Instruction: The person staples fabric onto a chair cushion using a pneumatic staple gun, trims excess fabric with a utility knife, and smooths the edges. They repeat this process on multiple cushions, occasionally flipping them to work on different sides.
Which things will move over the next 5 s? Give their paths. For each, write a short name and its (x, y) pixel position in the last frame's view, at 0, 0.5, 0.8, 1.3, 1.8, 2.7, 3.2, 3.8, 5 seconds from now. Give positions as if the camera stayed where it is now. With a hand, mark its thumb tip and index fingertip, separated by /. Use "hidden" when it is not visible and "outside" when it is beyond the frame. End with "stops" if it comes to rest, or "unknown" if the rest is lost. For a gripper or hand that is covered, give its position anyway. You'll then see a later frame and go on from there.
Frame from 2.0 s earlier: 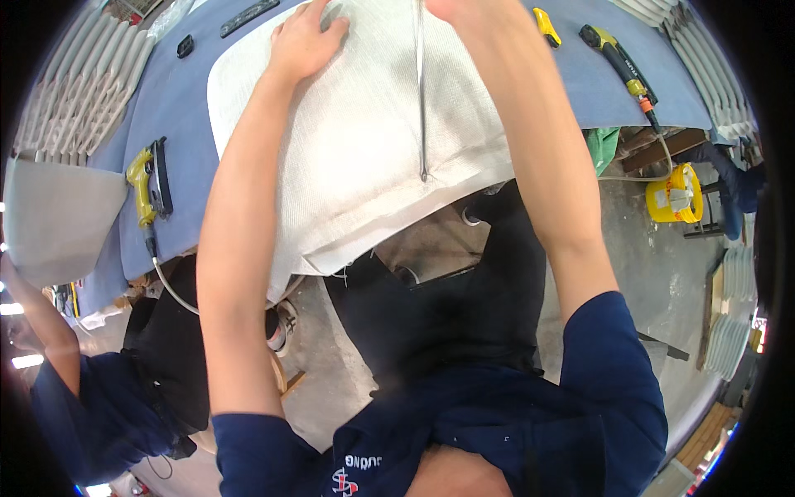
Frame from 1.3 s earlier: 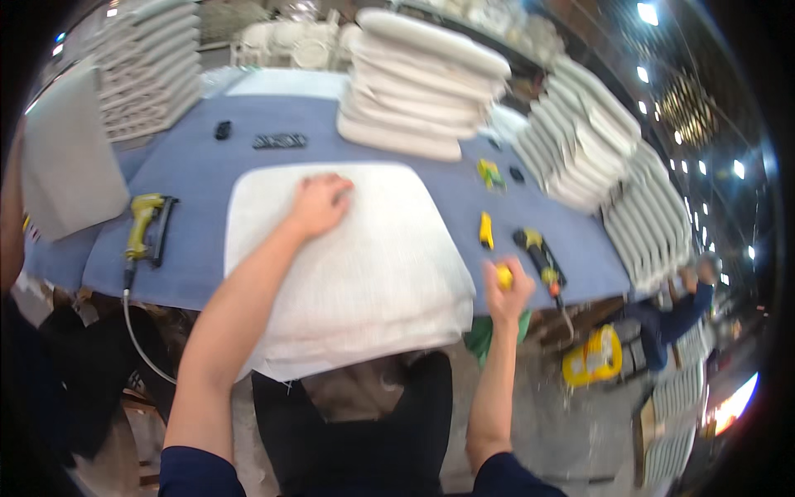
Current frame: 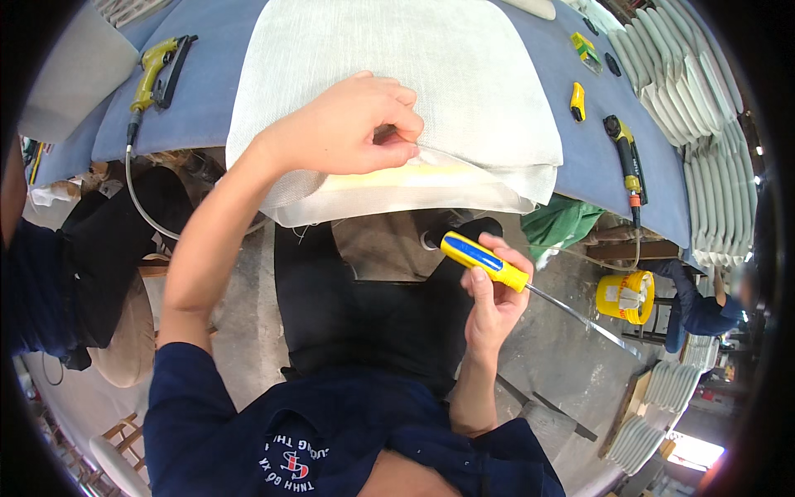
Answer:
white fabric-covered seat cushion: (395, 93) (400, 83) (415, 85) (424, 94) (429, 88) (380, 74) (385, 67) (383, 75) (416, 90)
yellow and blue screwdriver: (493, 265) (433, 221) (442, 222) (413, 222) (420, 225) (552, 237) (606, 126) stops
yellow pneumatic staple gun with orange coupling: (626, 155) (626, 155) (626, 155) (626, 155) (626, 155) (626, 155) (623, 147) (619, 151) (486, 223)
left hand: (401, 156)/(379, 145) (401, 158)/(372, 150) (399, 156)/(375, 149) (393, 154)/(368, 146) (387, 153)/(365, 146) (393, 159)/(371, 159) (400, 156)/(375, 156) (414, 178)/(403, 171) (443, 96)/(456, 66)
right hand: (474, 270)/(499, 250) (435, 231)/(445, 218) (443, 237)/(455, 223) (400, 229)/(407, 222) (412, 227)/(420, 216) (571, 178)/(566, 186) (619, 136)/(627, 135) (618, 161)/(633, 154) (452, 218)/(457, 210)

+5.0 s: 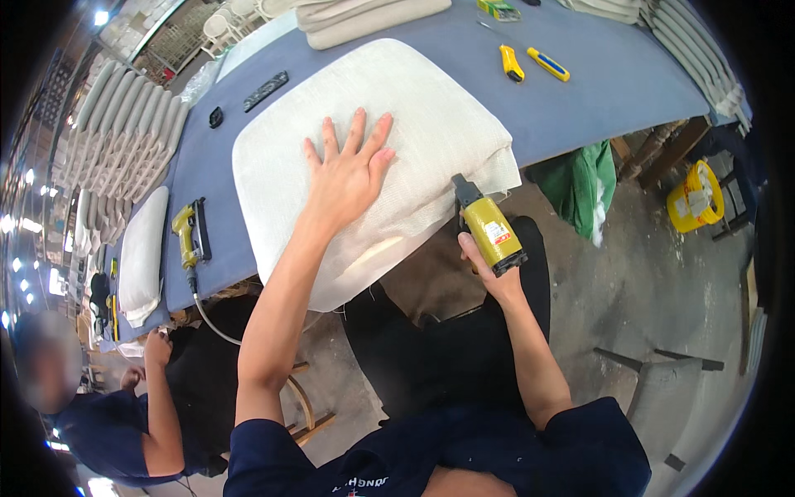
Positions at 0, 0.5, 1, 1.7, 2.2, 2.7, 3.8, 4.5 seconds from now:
white fabric-covered seat cushion: (366, 162) (384, 148) (391, 157) (379, 156) (374, 151) (378, 145) (385, 147) (383, 150)
yellow pneumatic staple gun with orange coupling: (489, 230) (470, 257) (440, 270) (466, 247) (494, 235) (484, 247) (450, 252) (440, 246)
left hand: (386, 154)/(384, 121) (401, 217)/(423, 173) (382, 225)/(423, 183) (361, 252)/(379, 186) (376, 241)/(374, 229) (373, 250)/(368, 247) (391, 212)/(426, 167) (390, 186)/(407, 138)
right hand: (458, 241)/(464, 231) (440, 274)/(453, 247) (414, 285)/(427, 265) (444, 258)/(452, 238) (461, 247)/(469, 227) (453, 260)/(464, 240) (430, 264)/(437, 237) (427, 261)/(437, 237)

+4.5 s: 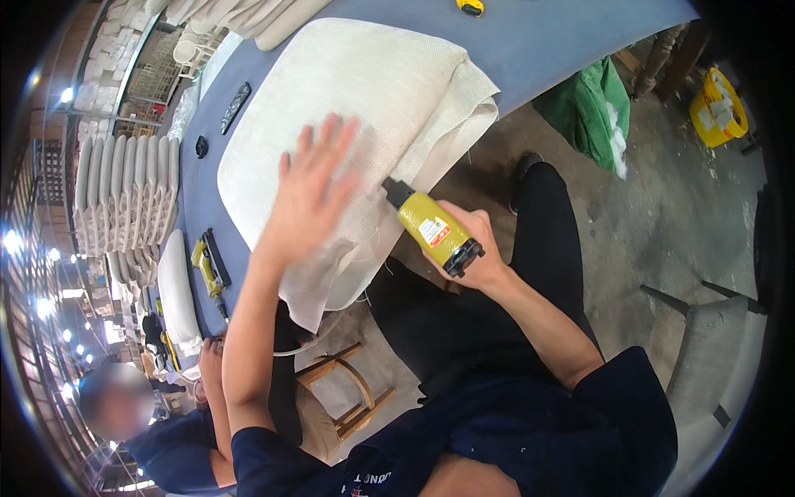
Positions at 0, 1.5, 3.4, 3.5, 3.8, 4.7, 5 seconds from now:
white fabric-covered seat cushion: (350, 139) (351, 153) (327, 154) stops
yellow pneumatic staple gun with orange coupling: (432, 229) (449, 255) outside outside stops
left hand: (358, 182)/(359, 126) (314, 160)/(307, 125) (442, 315)/(426, 302) (443, 315)/(427, 303) (419, 271)/(393, 257) (423, 241)/(398, 227) (390, 242)/(384, 242)
right hand: (424, 247)/(428, 218) (430, 269)/(434, 243) outside outside (517, 200)/(526, 168) (438, 250)/(448, 235) (440, 246)/(451, 236)

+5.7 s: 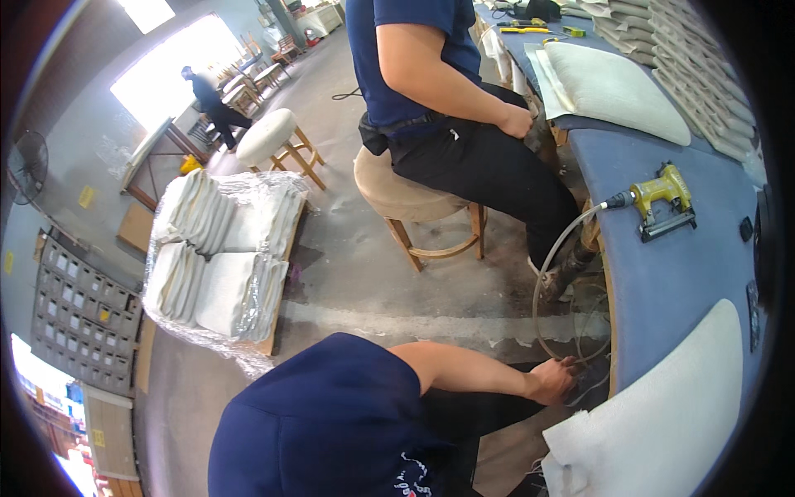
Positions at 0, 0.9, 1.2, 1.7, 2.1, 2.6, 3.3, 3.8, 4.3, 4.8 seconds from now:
white fabric-covered seat cushion: (665, 429) (665, 429) (665, 429) (665, 429) (665, 429) (665, 429) (665, 429) (665, 429) (649, 463) (656, 460)
left hand: (564, 395)/(566, 386) (541, 399)/(562, 384) (542, 407)/(567, 392) (519, 413)/(550, 389) (484, 393)/(480, 373) (452, 392)/(445, 380) (419, 487)/(426, 480) (486, 433)/(496, 435) (603, 416)/(635, 383) (546, 482)/(609, 401)
right hand: (543, 467)/(539, 469) (541, 465)/(559, 461) unknown

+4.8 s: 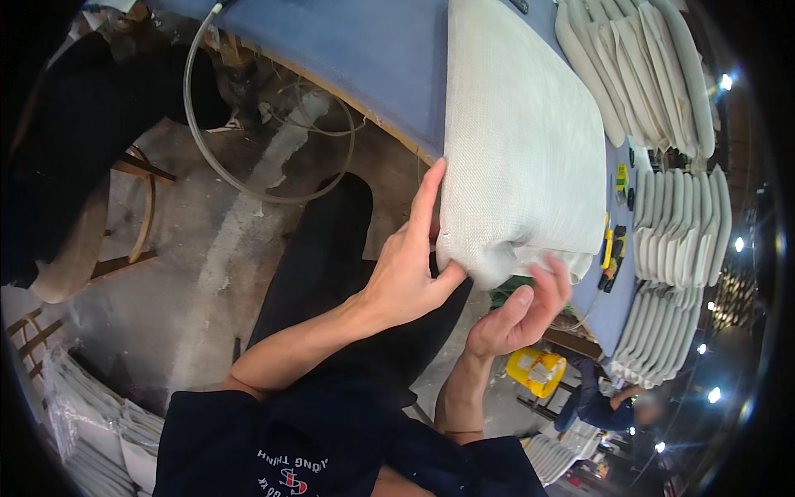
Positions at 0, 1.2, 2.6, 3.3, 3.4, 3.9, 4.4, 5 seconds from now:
white fabric-covered seat cushion: (519, 149) (531, 140) (527, 140) (536, 146) (537, 150) (535, 143) (512, 151) (500, 153)
yellow pneumatic staple gun with orange coupling: (615, 255) (615, 255) (615, 255) (615, 255) (615, 255) (611, 253) (592, 320) (440, 314)
left hand: (464, 269)/(426, 163) (442, 239)/(429, 241) (460, 238)/(527, 209) (450, 231)/(518, 202) (445, 228)/(513, 200) (441, 220)/(509, 193) (468, 221)/(531, 201) (445, 207)/(520, 197)
right hand: (517, 283)/(538, 259) (471, 228)/(468, 255) (441, 245)/(461, 227) (459, 244)/(469, 225) (458, 250)/(465, 234) (606, 237)/(621, 241) (617, 320)/(612, 307) (432, 297)/(453, 274)

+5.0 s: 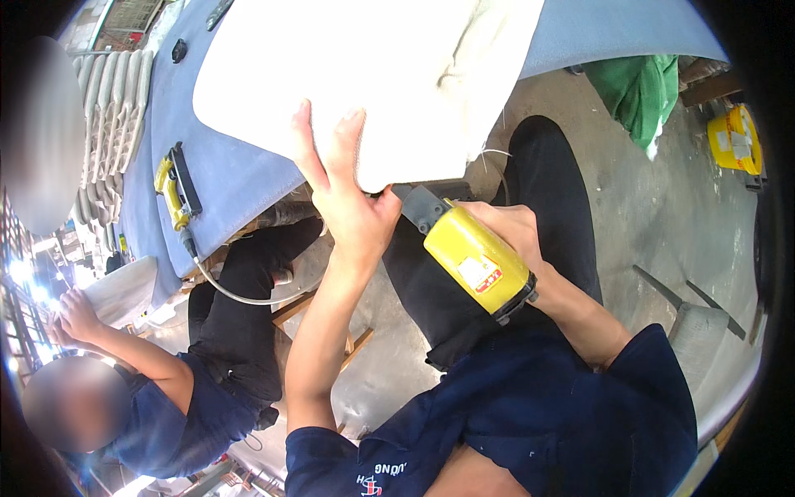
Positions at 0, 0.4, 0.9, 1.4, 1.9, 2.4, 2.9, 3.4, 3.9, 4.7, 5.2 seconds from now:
white fabric-covered seat cushion: (370, 62) (372, 44) (339, 6) (323, 27) (339, 36) (355, 23) (360, 26) (366, 40) (368, 37) (334, 20) (332, 23)
yellow pneumatic staple gun with orange coupling: (470, 257) (468, 253) (544, 189) hidden hidden hidden hidden hidden hidden hidden hidden
left hand: (378, 172)/(359, 109) (373, 176)/(359, 115) (402, 167)/(376, 102) (383, 178)/(344, 134) (399, 181)/(334, 100) (397, 187)/(336, 110) (396, 187)/(330, 114) (403, 200)/(331, 126) (410, 198)/(330, 125) (410, 172)/(345, 115) (412, 169)/(350, 112)
right hand: (450, 248)/(446, 209) (453, 241)/(447, 207) (515, 202)/(512, 164) unknown

